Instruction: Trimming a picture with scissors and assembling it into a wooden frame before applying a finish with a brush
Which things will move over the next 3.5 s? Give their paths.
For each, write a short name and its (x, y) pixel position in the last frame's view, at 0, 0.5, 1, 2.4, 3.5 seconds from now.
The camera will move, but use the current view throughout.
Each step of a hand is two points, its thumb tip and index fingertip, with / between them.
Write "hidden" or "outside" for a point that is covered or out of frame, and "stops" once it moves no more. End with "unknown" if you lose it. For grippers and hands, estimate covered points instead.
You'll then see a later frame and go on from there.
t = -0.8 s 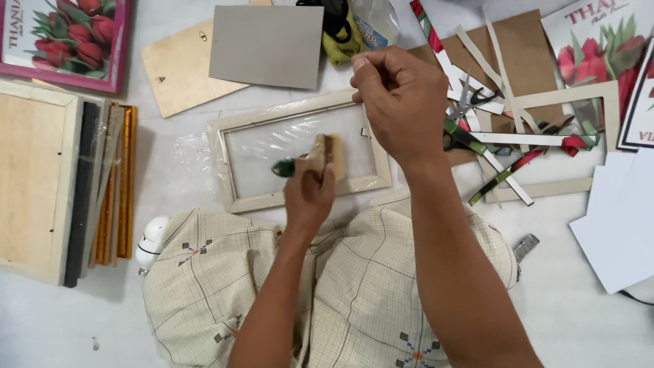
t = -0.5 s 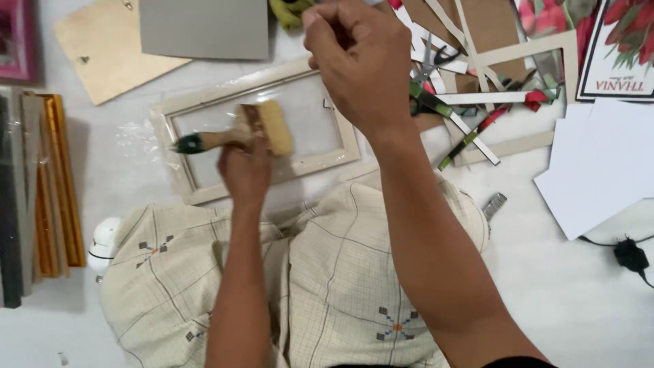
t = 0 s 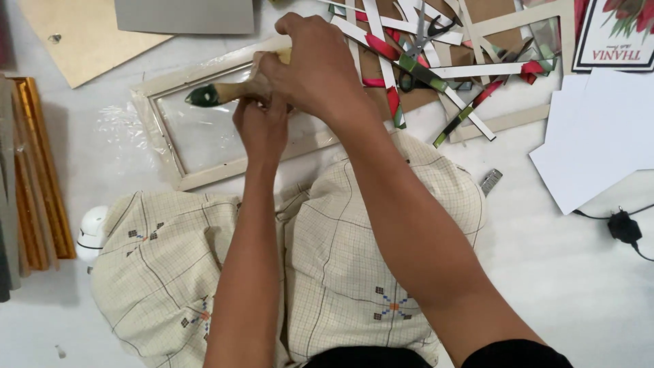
wooden paintbrush with green handle tip: (248, 89) (237, 100) (262, 99) (172, 146) (234, 109)
left hand: (281, 91)/(276, 99) (251, 113)/(236, 99) (283, 104)/(286, 114) (191, 161)/(176, 159) (247, 126)/(229, 117)
right hand: (266, 61)/(282, 29) (263, 41)/(276, 15) outside outside outside

